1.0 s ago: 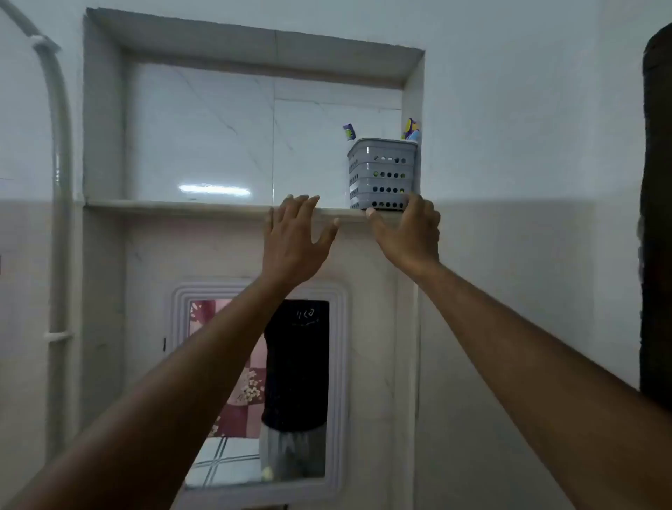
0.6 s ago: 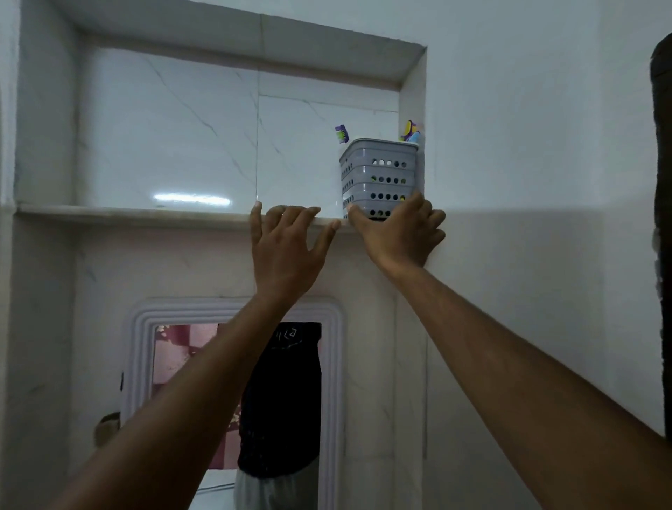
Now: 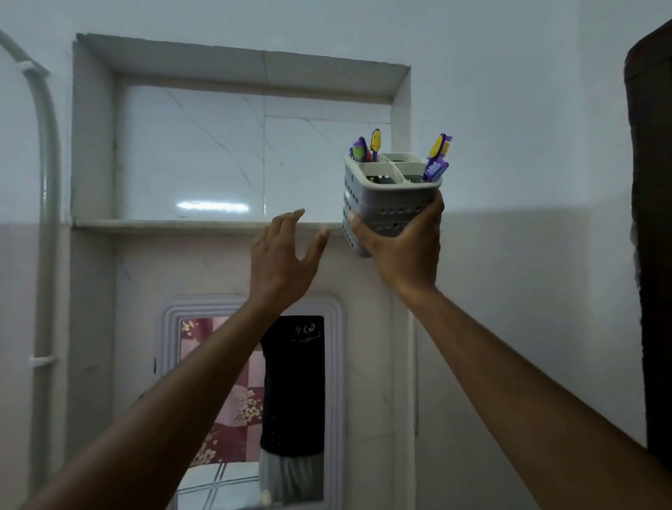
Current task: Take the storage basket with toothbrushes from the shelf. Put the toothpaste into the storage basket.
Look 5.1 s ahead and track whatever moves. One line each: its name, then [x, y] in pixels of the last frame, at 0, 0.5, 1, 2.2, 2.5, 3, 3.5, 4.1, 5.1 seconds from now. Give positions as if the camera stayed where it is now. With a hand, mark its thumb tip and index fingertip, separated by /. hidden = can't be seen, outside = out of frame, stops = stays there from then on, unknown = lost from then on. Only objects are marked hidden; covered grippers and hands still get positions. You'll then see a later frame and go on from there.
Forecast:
gray perforated toothbrush basket: [391, 205] [398, 398] outside outside outside outside outside outside outside
left hand: [324, 230]/[300, 209] [322, 410]/[306, 380] outside outside outside outside outside outside outside
right hand: [351, 213]/[430, 184] [358, 420]/[424, 365] outside outside outside outside outside outside outside

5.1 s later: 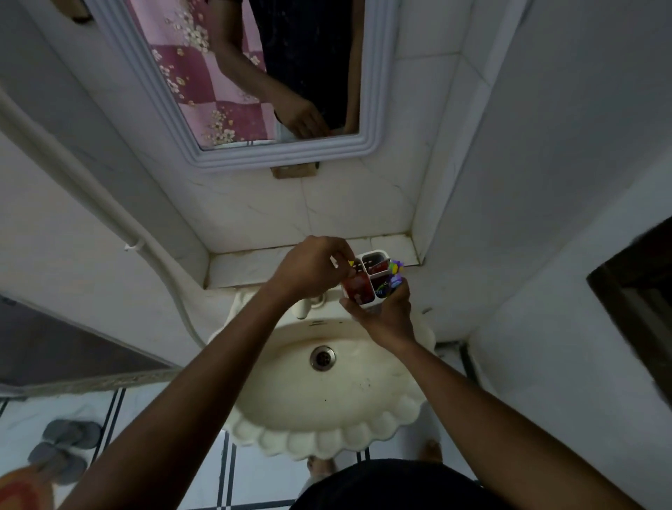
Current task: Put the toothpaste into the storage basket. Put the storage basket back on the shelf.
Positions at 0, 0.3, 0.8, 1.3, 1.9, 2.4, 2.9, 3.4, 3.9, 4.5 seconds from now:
gray perforated toothbrush basket: [371, 280] [372, 279] [372, 279] [369, 278] [390, 187] outside hidden hidden hidden hidden
red toothpaste tube with red cap: [358, 285] [365, 289] [364, 287] [362, 284] [379, 132] hidden hidden hidden hidden hidden
left hand: [347, 268]/[351, 262] [366, 284]/[356, 272] [351, 274]/[350, 276] [329, 243]/[320, 236] [305, 166]/[285, 144] outside unknown
right hand: [339, 300]/[389, 278] [341, 301]/[388, 279] [340, 300]/[390, 277] [343, 305]/[395, 274] [357, 182]/[428, 146] unknown

